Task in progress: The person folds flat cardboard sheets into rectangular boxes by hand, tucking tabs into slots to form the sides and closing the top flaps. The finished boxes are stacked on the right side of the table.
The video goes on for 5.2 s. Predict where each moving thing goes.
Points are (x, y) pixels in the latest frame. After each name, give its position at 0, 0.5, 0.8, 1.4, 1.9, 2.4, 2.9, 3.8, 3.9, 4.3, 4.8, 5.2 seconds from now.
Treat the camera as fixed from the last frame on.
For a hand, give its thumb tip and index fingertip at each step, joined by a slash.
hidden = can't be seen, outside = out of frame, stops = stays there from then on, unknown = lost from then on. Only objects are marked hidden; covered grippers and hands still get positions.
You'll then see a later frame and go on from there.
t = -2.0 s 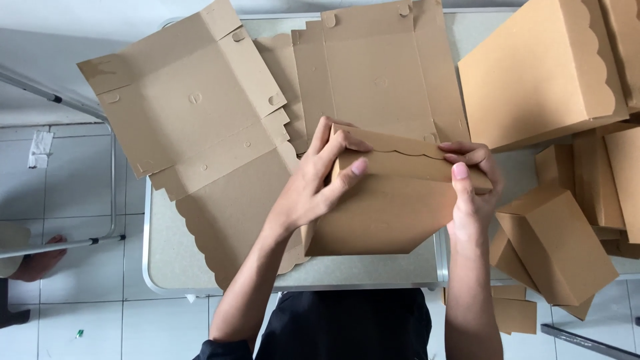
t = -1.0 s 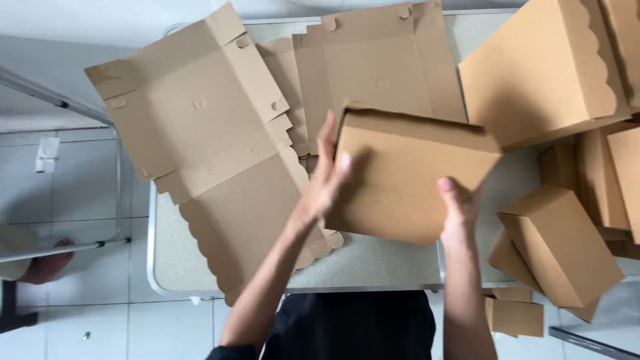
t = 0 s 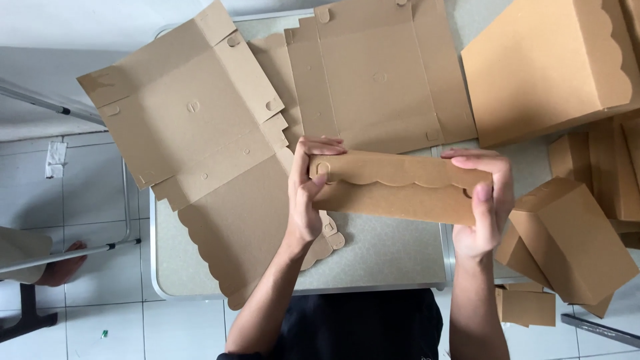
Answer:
folded brown cardboard box with scalloped lid: (398, 186) (404, 174) (401, 166) (386, 146) (388, 153) (384, 149) (376, 155) (387, 217) (385, 214) (380, 210) (378, 206) (374, 212)
left hand: (323, 174)/(338, 151) (296, 192)/(337, 140) (304, 166)/(324, 134) (329, 167)/(324, 131) (338, 189)/(344, 152) (349, 192)/(331, 150) (323, 190)/(318, 146) (314, 192)/(322, 172) (317, 186)/(326, 173) (315, 166)/(325, 154) (317, 155)/(328, 145) (289, 153)/(303, 133)
right hand: (481, 187)/(457, 162) (480, 208)/(492, 134) (430, 192)/(456, 161) (414, 182)/(481, 135) (343, 228)/(344, 206) (357, 221)/(347, 198) (357, 224)/(367, 210) (460, 199)/(456, 163) (461, 194)/(448, 171) (454, 167)/(435, 163) (438, 163)/(432, 154) (423, 180)/(459, 141)

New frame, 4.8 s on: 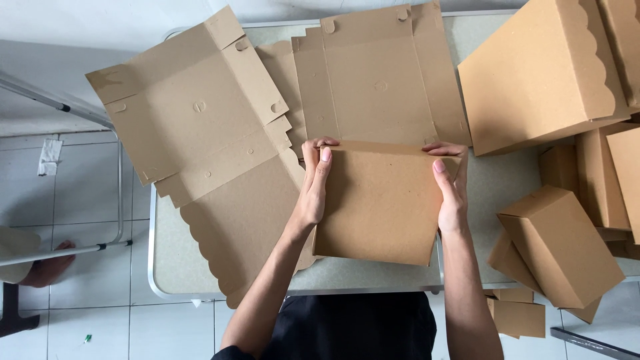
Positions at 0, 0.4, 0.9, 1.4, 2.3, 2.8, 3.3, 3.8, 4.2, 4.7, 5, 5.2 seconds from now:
folded brown cardboard box with scalloped lid: (381, 203) (376, 210) (378, 210) (378, 207) (375, 209) (376, 205) (407, 177) (394, 183) (384, 170) (365, 151) (395, 160) (435, 147)
left hand: (325, 152)/(334, 143) (298, 148)/(311, 131) (344, 191)/(329, 154) (335, 183)/(326, 152) (313, 208)/(311, 176) (329, 208)/(319, 175) (314, 211)/(305, 179) (298, 188)/(319, 146) (320, 199)/(316, 157) (311, 181)/(285, 162) (342, 189)/(319, 160) (347, 191)/(337, 163)
right hand: (440, 163)/(434, 155) (423, 181)/(458, 145) (400, 195)/(445, 156) (413, 187)/(441, 157) (428, 215)/(445, 182) (393, 219)/(436, 177) (450, 219)/(510, 171) (439, 201)/(451, 155) (400, 222)/(405, 183) (417, 229)/(441, 193) (383, 213)/(417, 191) (400, 208)/(452, 185)

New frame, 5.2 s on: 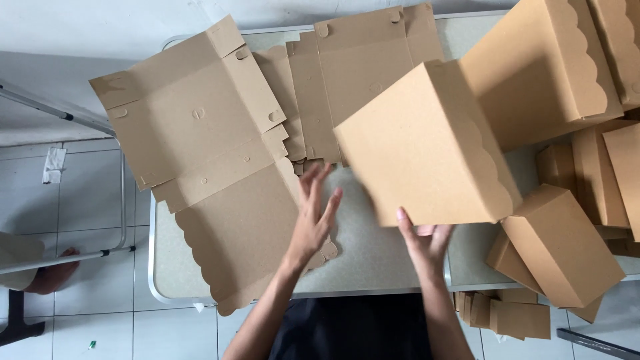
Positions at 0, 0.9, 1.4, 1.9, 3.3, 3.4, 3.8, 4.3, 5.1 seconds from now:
folded brown cardboard box with scalloped lid: (428, 148) (486, 95) (491, 99) stops
flat die-cut cardboard sheet with scalloped edge: (219, 168) (219, 168) (219, 168) (219, 168) (329, 163) (326, 176) (315, 171) (298, 187) (282, 184)
left hand: (341, 193)/(332, 166) (357, 157)/(356, 139) (358, 149)/(361, 149) (259, 184)/(234, 172) (301, 228)/(308, 213) (298, 234)/(306, 227) (278, 233)/(281, 250) (305, 239)/(303, 244) (338, 212)/(347, 212)
right hand: (396, 210)/(446, 186) (438, 155)/(508, 161) (423, 178)/(452, 183) (320, 231)/(331, 214) (421, 228)/(428, 216) (433, 226)/(435, 217) (468, 215)/(443, 193) (470, 219)/(454, 179) (436, 201)/(455, 166)

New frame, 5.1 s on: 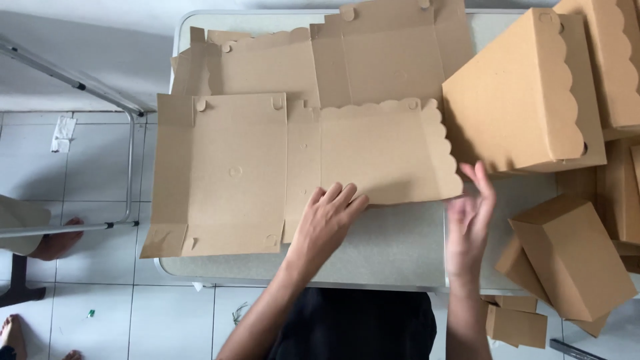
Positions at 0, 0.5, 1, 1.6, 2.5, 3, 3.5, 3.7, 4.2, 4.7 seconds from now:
flat die-cut cardboard sheet with scalloped edge: (300, 170) (302, 163) (303, 159) (301, 158) (289, 164) (284, 162) (285, 163) (285, 164) (285, 164) (286, 172)
left hand: (353, 203)/(362, 204) (359, 195)/(373, 183) (375, 220)/(379, 185) (375, 216)/(375, 186) (375, 223)/(380, 198) (344, 213)/(351, 188) (347, 213)/(355, 187) (349, 213)/(355, 187) (351, 222)/(335, 186) (357, 147)/(347, 122)
right hand: (458, 201)/(481, 166) (376, 213)/(377, 188) (377, 205)/(380, 179) (404, 202)/(401, 179) (378, 212)/(370, 194) (399, 214)/(383, 199) (407, 200)/(404, 197) (390, 215)/(392, 192) (388, 221)/(398, 199) (379, 163)/(386, 139)

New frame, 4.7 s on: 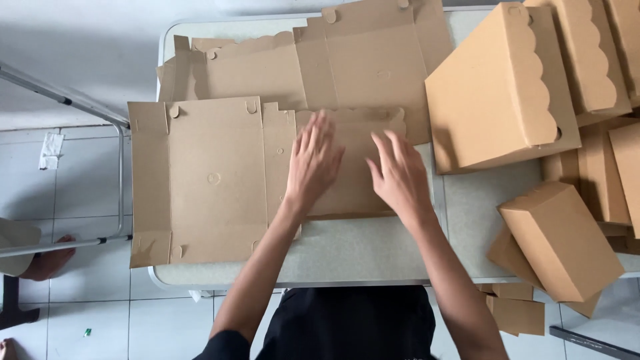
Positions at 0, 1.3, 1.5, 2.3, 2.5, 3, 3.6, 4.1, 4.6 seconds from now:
flat die-cut cardboard sheet with scalloped edge: (277, 174) (279, 172) (279, 173) (280, 172) (279, 172) (278, 175) (290, 169) (283, 168) (284, 169)
left hand: (345, 146)/(334, 122) (352, 162)/(347, 123) (350, 160)/(348, 121) (358, 161)/(346, 119) (357, 158)/(345, 118) (303, 171)/(279, 144) (305, 194)/(302, 179) (337, 212)/(335, 213) (329, 215)/(338, 219)
right hand: (368, 161)/(373, 137) (363, 135)/(394, 93) (377, 117)/(390, 103) (378, 151)/(393, 129) (382, 150)/(392, 130) (371, 174)/(387, 142) (379, 205)/(375, 203) (377, 206)/(370, 197) (415, 198)/(411, 198)

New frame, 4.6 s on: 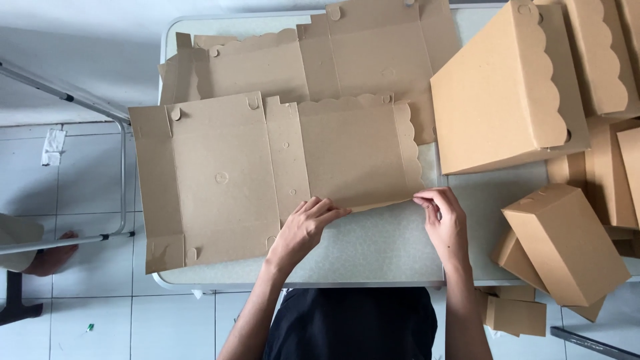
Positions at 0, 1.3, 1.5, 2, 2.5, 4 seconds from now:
left hand: (332, 216)/(341, 220) (366, 211)/(364, 205) (388, 196)/(387, 195) (402, 188)/(399, 189) (406, 194)/(405, 190) (406, 183)/(407, 189)
right hand: (419, 198)/(415, 198) (410, 193)/(408, 188) (413, 190)/(409, 188) (414, 187)/(412, 189) (411, 190)/(409, 186) (406, 196)/(425, 186)

